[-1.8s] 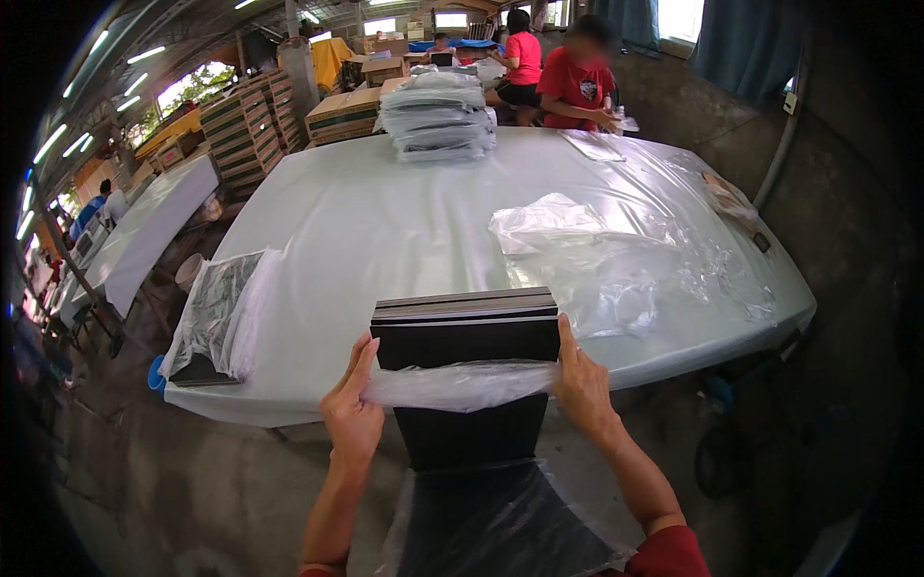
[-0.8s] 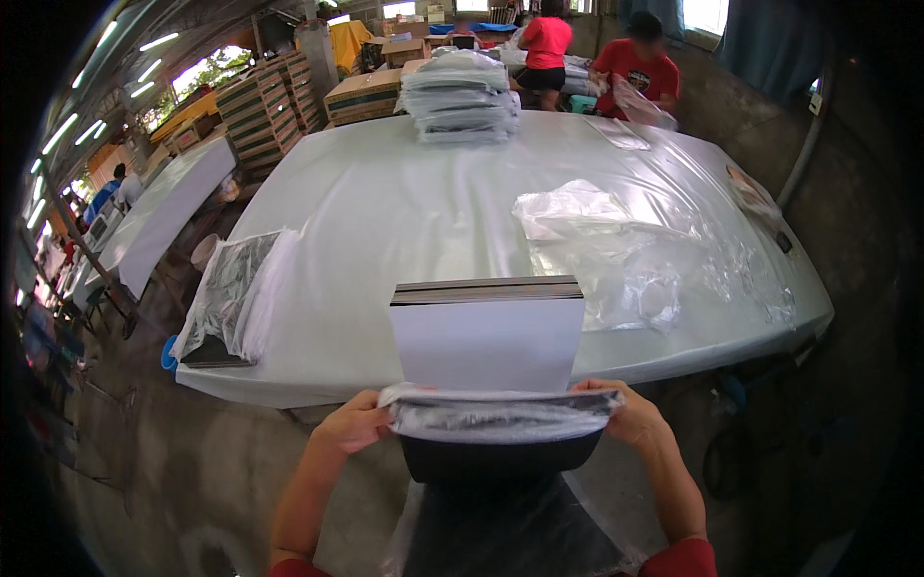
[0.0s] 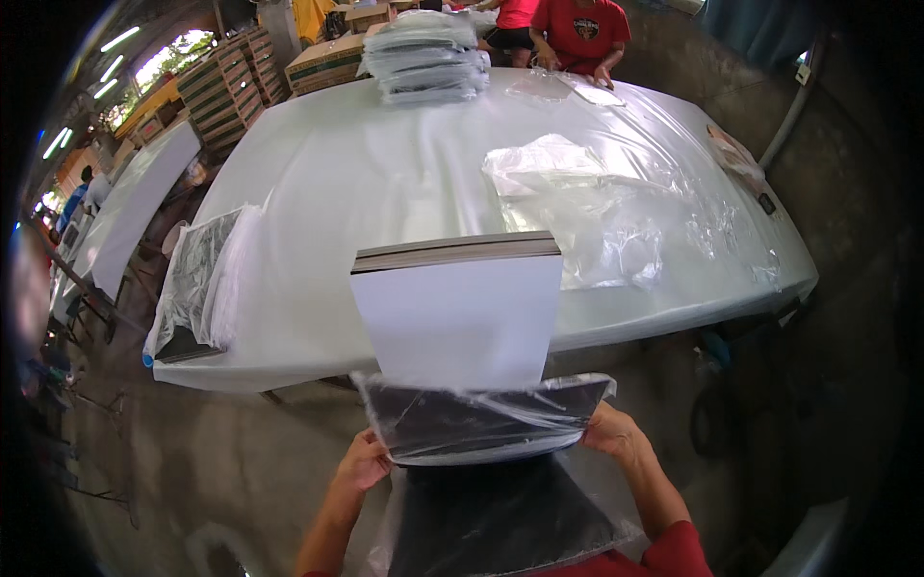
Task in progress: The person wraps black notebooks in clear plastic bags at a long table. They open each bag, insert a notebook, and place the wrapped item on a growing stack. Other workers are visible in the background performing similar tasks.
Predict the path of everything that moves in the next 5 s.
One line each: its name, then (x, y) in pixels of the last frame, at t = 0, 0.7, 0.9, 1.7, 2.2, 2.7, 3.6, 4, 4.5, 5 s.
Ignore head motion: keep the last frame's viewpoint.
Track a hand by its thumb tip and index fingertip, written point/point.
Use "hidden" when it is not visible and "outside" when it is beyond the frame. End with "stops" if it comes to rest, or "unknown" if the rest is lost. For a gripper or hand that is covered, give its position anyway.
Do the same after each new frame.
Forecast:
black and white board: (484, 430) (491, 503) (497, 504) (548, 473) stops
clear plastic bag: (484, 420) (492, 493) (498, 494) (546, 465) stops
clear plastic bag: hidden hidden hidden (574, 197) (564, 180) (572, 190) (537, 155) (478, 150) (479, 144) (424, 118)
left hand: (385, 441)/(391, 410) (394, 445)/(391, 429) (427, 466)/(427, 439) (293, 394)/(281, 358) (538, 177)/(532, 130) (534, 168)/(511, 86) (530, 137)/(544, 142) (435, 102)/(452, 92) (438, 118)/(436, 92) (244, 93)/(246, 67)
right hand: (564, 409)/(552, 398) (544, 409)/(544, 397) (550, 404)/(549, 392) (622, 222)/(620, 211) (547, 181)/(552, 168) (584, 150)/(572, 153) (545, 162)/(561, 147) (556, 199)/(543, 191) (517, 155)/(528, 145) (563, 224)/(556, 218)

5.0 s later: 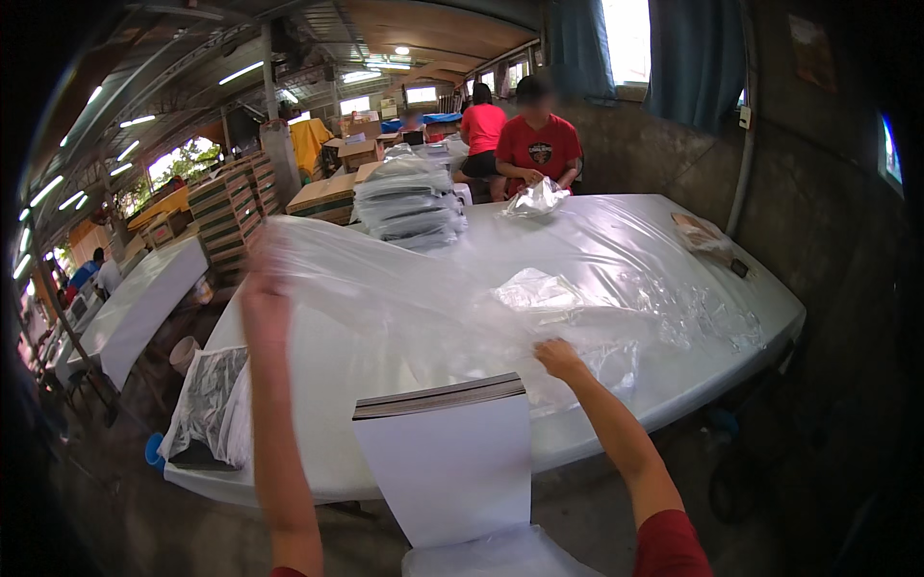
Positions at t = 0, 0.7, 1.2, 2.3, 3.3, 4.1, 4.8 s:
black and white board: (453, 469) (453, 469) (453, 469) (453, 469) (453, 469) (453, 469) (442, 496)
clear plastic bag: (397, 296) (319, 445) (391, 536) (437, 534) (446, 560) (421, 543) (426, 484)
left hand: (254, 268)/(253, 241) (452, 464)/(462, 409) (451, 489)/(446, 422) (440, 496)/(418, 418) (379, 544)/(420, 539) (325, 538)/(341, 501) (335, 484)/(327, 439)
right hand: (537, 358)/(530, 354) (486, 487)/(470, 473) (480, 515)/(475, 506) (456, 499)/(457, 501) (490, 527)/(492, 519) (541, 529)/(505, 532) (540, 457)/(527, 429)

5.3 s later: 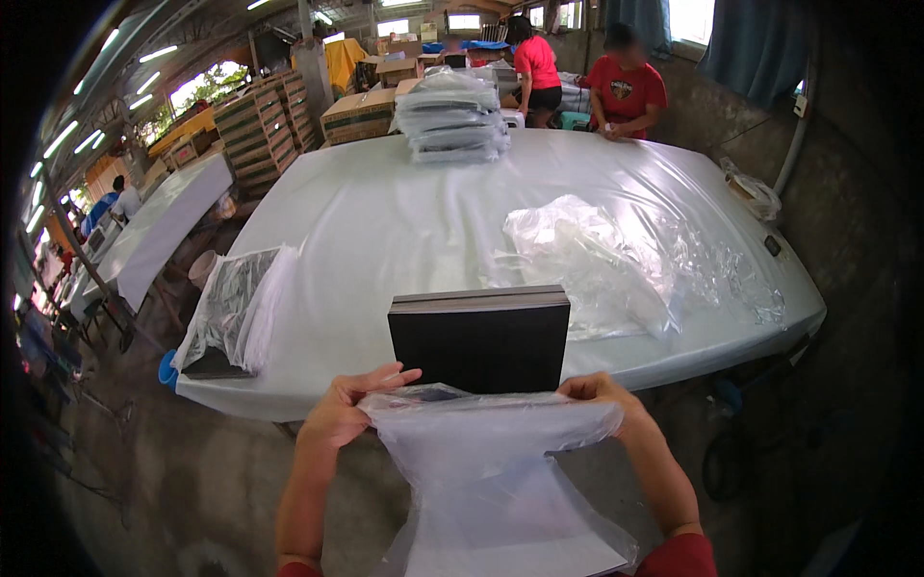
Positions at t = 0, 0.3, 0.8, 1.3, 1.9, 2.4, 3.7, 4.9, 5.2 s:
black and white board: (484, 436) (482, 430) (503, 512) (507, 533) (509, 515) stops
clear plastic bag: (488, 426) (483, 415) (503, 500) (507, 526) (510, 511) stops
clear plastic bag: hidden hidden hidden (579, 266) (579, 266) (519, 271) (523, 361) (557, 360) (552, 366)
left hand: (384, 410)/(403, 366) (400, 411)/(415, 379) (403, 469)/(396, 417) (406, 486)/(409, 474) (316, 413)/(293, 380) (492, 249)/(482, 207) (456, 345)/(479, 342) (485, 363)/(491, 322) (488, 360)/(491, 322)
right hand: (560, 401)/(556, 401) (563, 403)/(555, 391) (572, 441)/(567, 426) (552, 466)/(553, 456) (609, 288)/(605, 278) (506, 227)/(509, 206) (550, 336)/(551, 321) (603, 290)/(605, 314) (608, 299)/(606, 325)

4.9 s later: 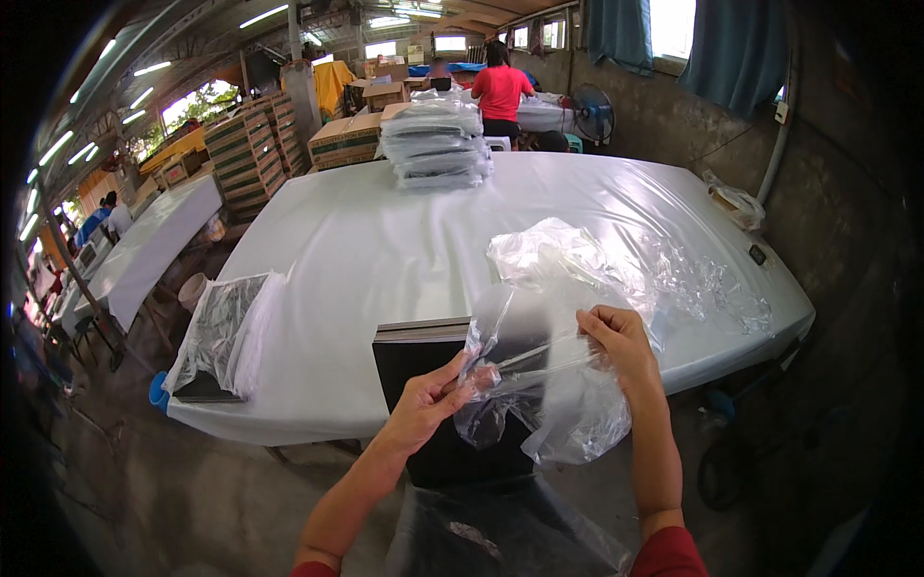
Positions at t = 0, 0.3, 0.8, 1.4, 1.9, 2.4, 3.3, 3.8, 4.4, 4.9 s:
black and white board: (440, 411) (440, 411) (440, 411) (440, 411) (440, 411) (440, 411) (440, 411) (440, 411) (471, 406) (458, 445)
clear plastic bag: (541, 382) (536, 388) (506, 407) (478, 435) (465, 432) (447, 422) (431, 481) (401, 500) (476, 402) (473, 425)
left hand: (467, 388)/(472, 349) (470, 385)/(472, 348) (476, 387)/(477, 345) (462, 396)/(460, 319) (458, 386)/(448, 308) (436, 368)/(420, 303) (350, 445)/(371, 445) (327, 440)/(342, 407) (370, 410)/(367, 366) (366, 396)/(369, 350)
right hand: (581, 313)/(584, 337) (586, 322)/(585, 347) (529, 395)/(531, 384) (504, 410)/(496, 373) (477, 401)/(470, 383) (485, 452)/(476, 450) (533, 449)/(517, 453) (522, 524)/(490, 525) (549, 378)/(547, 341) (560, 397)/(562, 394)

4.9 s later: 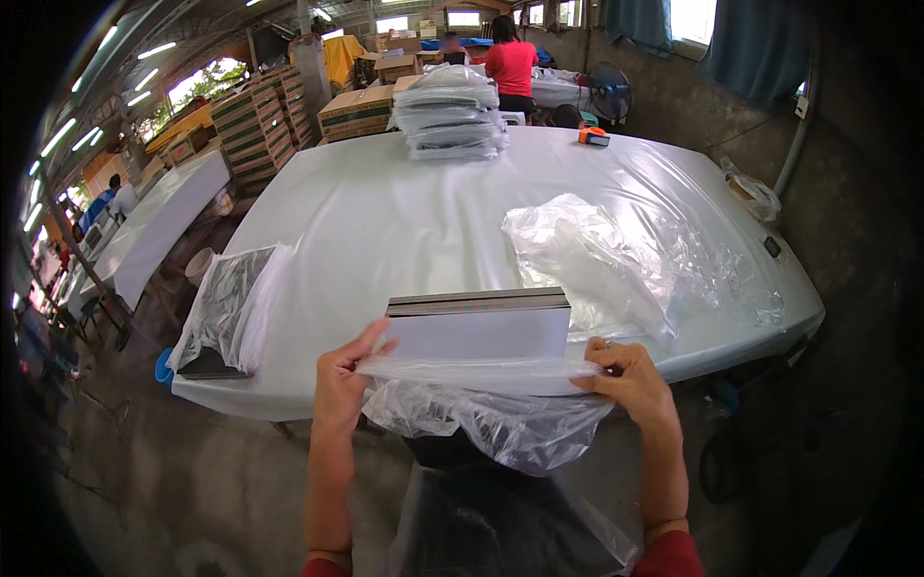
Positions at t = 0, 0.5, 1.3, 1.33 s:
black and white board: (474, 430) (481, 436) (496, 439) (492, 451)
clear plastic bag: (484, 404) (485, 417) (493, 436) (486, 448)
left hand: (374, 372)/(379, 324) (383, 386)/(396, 346) (406, 462)/(417, 456) (407, 466)/(419, 458)
right hand: (579, 381)/(580, 377) (585, 387)/(581, 386) (577, 438)/(567, 429) (582, 438)/(573, 428)

